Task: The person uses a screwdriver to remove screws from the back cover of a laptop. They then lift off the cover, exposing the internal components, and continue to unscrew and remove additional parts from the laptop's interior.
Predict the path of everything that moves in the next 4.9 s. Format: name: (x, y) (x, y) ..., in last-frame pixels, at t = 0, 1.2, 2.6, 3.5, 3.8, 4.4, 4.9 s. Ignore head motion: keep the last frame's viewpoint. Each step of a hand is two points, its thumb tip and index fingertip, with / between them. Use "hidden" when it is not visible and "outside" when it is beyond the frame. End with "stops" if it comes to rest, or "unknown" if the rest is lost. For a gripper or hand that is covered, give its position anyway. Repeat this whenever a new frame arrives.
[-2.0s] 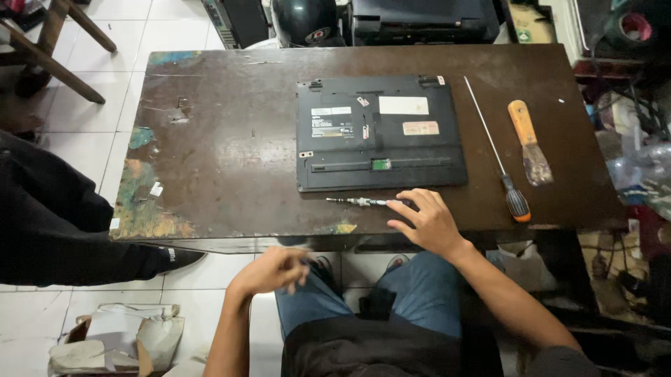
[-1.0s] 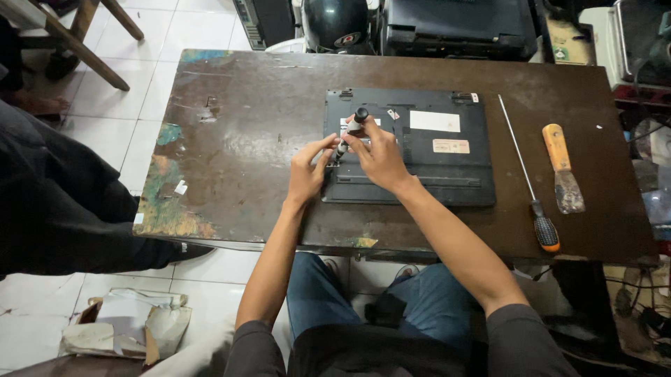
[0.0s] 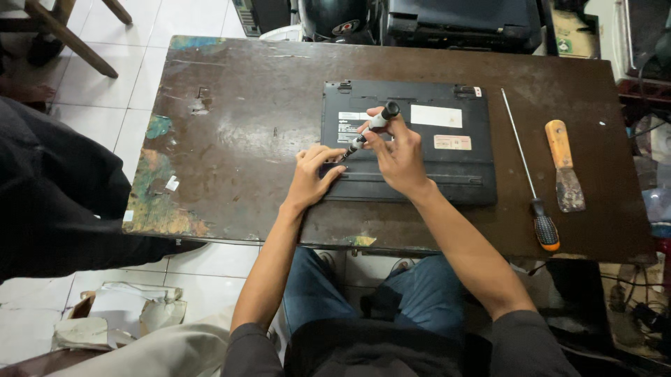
black and silver screwdriver: (365, 134) (502, 169) (470, 69) (454, 59) (461, 52) (469, 55) (463, 52)
left hand: (344, 168)/(346, 152) (323, 183)/(331, 170) (363, 121)/(350, 91) (378, 100)/(373, 73) (456, 71)/(461, 37) (459, 70)/(469, 42) (461, 68)/(461, 49)
right hand: (368, 130)/(369, 112) (499, 168)/(508, 148) (473, 64)/(487, 42) (447, 61)/(450, 57) (457, 62)/(453, 59) (469, 44)/(462, 34) (467, 42)/(452, 39)

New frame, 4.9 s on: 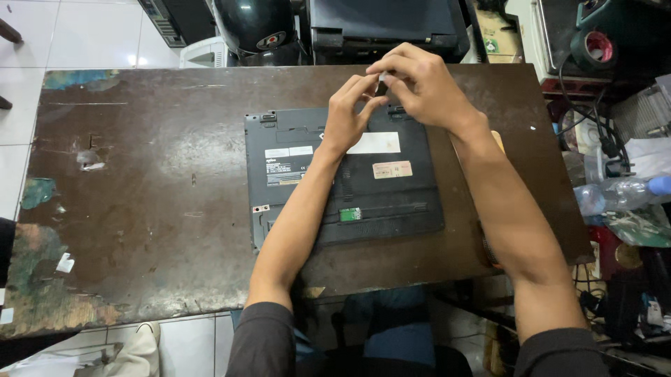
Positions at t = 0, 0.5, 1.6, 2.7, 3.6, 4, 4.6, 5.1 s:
left hand: (386, 96)/(383, 76) (388, 104)/(390, 80) (388, 103)/(389, 79) (391, 107)/(384, 89) (391, 107)/(384, 90) (391, 106)/(385, 89) (392, 108)/(383, 93) (393, 109)/(382, 95)
right hand: (386, 74)/(369, 72) (391, 76)/(380, 70) (389, 77)/(387, 68) (383, 81)/(386, 62) (385, 81)/(384, 63) (386, 79)/(385, 62) (386, 82)/(384, 66) (386, 84)/(381, 68)

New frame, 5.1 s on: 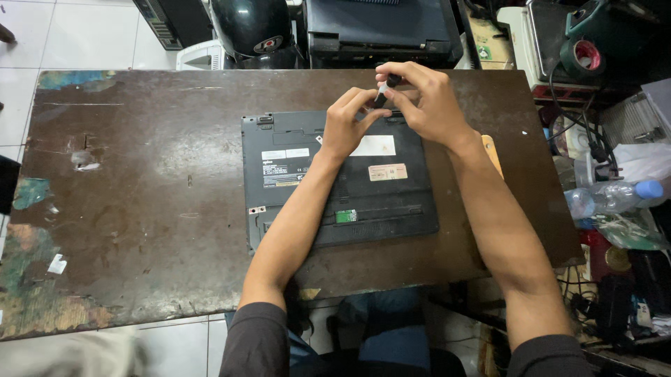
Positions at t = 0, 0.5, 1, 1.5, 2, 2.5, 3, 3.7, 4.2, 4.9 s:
black and silver screwdriver: (383, 92) (385, 87) (381, 86) (415, 92) (440, 115) (435, 155) (409, 175) (445, 201) (455, 246) (493, 154)
black laptop: (340, 178) (340, 178) (340, 178) (340, 178) (340, 178) (340, 178) (340, 178) (341, 178) (342, 226) (348, 220)
laptop back cover panel with fan: (376, 172) (376, 172) (376, 172) (376, 172) (376, 172) (376, 172) (376, 172) (375, 173) (380, 217) (387, 214)
left hand: (390, 113)/(380, 99) (379, 106)/(378, 91) (380, 107)/(376, 92) (368, 106)/(383, 100) (394, 148)/(387, 149) (223, 214)/(224, 205) (234, 177)/(227, 159) (262, 151)/(241, 136) (262, 200)/(242, 177) (383, 169)/(387, 145)
right hand: (384, 88)/(379, 72) (387, 82)/(376, 48) (382, 82)/(383, 60) (423, 79)/(433, 54) (462, 97)/(481, 72) (454, 143)/(471, 119) (427, 165)/(441, 141) (421, 164)/(424, 160) (430, 211)/(430, 201) (520, 133)/(535, 117)

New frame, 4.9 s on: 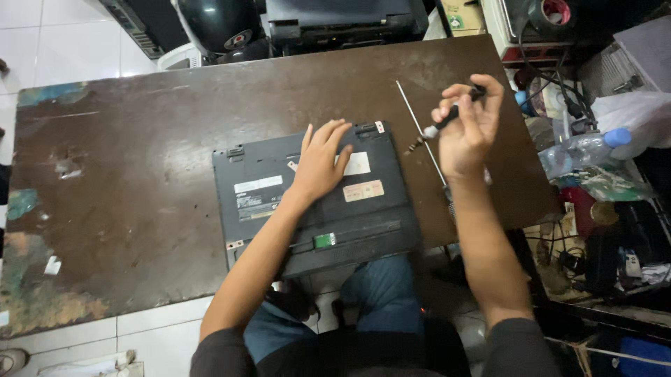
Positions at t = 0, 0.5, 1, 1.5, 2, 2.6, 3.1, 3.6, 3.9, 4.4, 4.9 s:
black and silver screwdriver: (445, 120) (402, 102) (391, 125) (378, 123) (385, 123) (378, 128) (398, 129) (375, 123) (358, 119) (350, 114) (347, 116)
left hand: (350, 149)/(350, 125) (350, 152)/(332, 127) (301, 149)/(298, 136) (238, 160)/(238, 146) (247, 160)/(243, 145) (244, 163)/(245, 138) (252, 157)/(251, 144) (246, 159)/(254, 142) (246, 158)/(251, 141) (248, 160)/(252, 145) (258, 163)/(256, 145)
right hand: (466, 97)/(479, 79) (403, 76)/(408, 61) (382, 128)/(378, 119) (357, 133)/(358, 121) (366, 138)/(371, 124) (353, 143)/(358, 128) (336, 146)/(357, 129) (330, 143)/(341, 131) (311, 152)/(325, 135) (306, 150)/(326, 132) (309, 151)/(320, 131)

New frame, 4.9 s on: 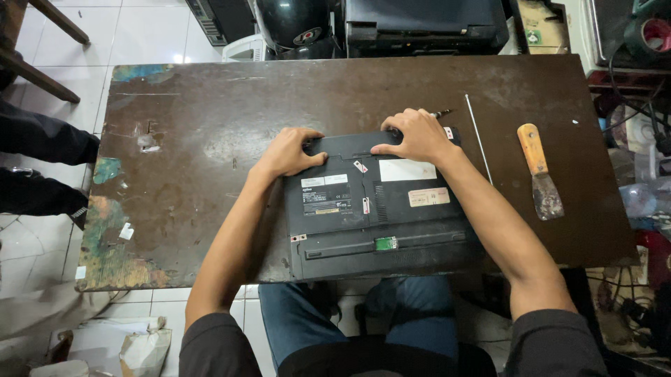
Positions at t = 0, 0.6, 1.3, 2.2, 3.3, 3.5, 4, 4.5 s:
black and silver screwdriver: (419, 121) (456, 125) (443, 135) (599, 107) (562, 261) (563, 265) (527, 222) (503, 222)
laptop back cover panel with fan: (416, 196) (414, 196) (413, 196) (505, 168) (194, 153) (233, 160) (206, 157) (208, 164)
left hand: (324, 158)/(323, 139) (326, 157)/(328, 137) (333, 156)/(333, 136) (415, 235)/(416, 175) (152, 200)/(150, 198) (198, 211)/(209, 186) (213, 188)/(221, 173) (221, 208)/(225, 183)
right hand: (374, 152)/(386, 133) (407, 148)/(410, 130) (375, 162)/(405, 144) (555, 81)/(572, 120) (530, 235)/(535, 236) (533, 238)/(538, 243) (513, 216)/(518, 203) (488, 223)/(497, 209)

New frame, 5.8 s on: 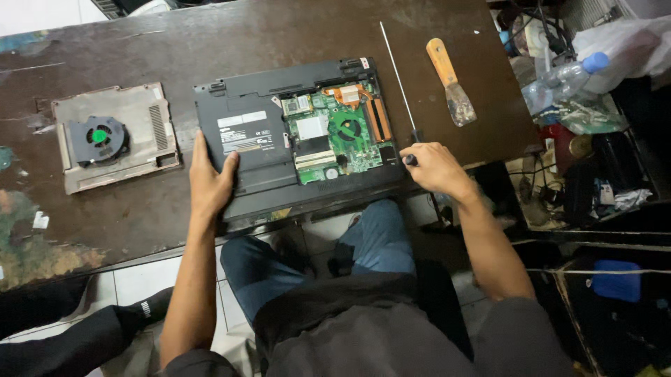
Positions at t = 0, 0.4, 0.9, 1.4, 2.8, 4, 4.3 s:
black and silver screwdriver: (412, 161) (438, 166) (469, 162) (444, 155) (425, 151) (433, 149) (431, 149)
left hand: (236, 156)/(200, 131) (232, 162)/(200, 137) (369, 204)/(377, 187) (403, 171)/(400, 171) (413, 173)/(421, 164) (428, 172)/(425, 158) (420, 168)/(423, 160)
right hand: (406, 161)/(402, 162) (419, 154)/(408, 152) (503, 132)/(480, 149) (463, 128)/(446, 145) (408, 157)/(419, 138) (417, 154)/(420, 137) (421, 158)/(421, 128)

